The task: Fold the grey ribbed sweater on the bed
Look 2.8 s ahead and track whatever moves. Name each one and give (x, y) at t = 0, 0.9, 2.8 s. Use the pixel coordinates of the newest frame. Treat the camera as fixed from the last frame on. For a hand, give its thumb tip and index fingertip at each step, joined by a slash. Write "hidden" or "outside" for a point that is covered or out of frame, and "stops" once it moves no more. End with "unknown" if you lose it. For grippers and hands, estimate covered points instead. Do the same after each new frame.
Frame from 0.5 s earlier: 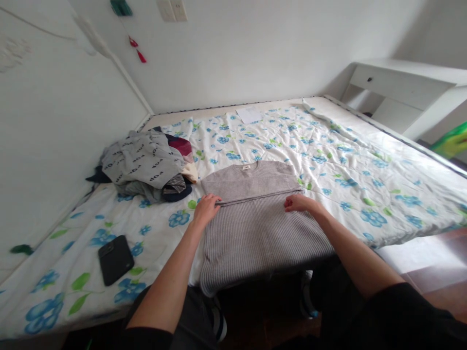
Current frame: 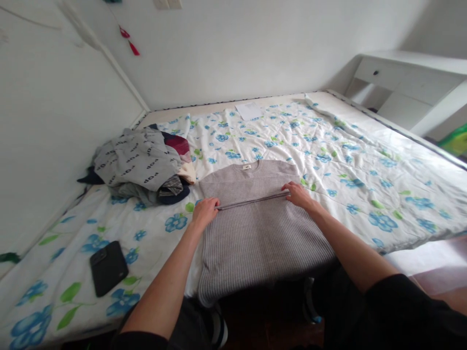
left hand: (213, 209)/(218, 208) (213, 209)/(208, 209) unknown
right hand: (288, 196)/(282, 190) (294, 187)/(294, 188) (288, 151)/(290, 147)

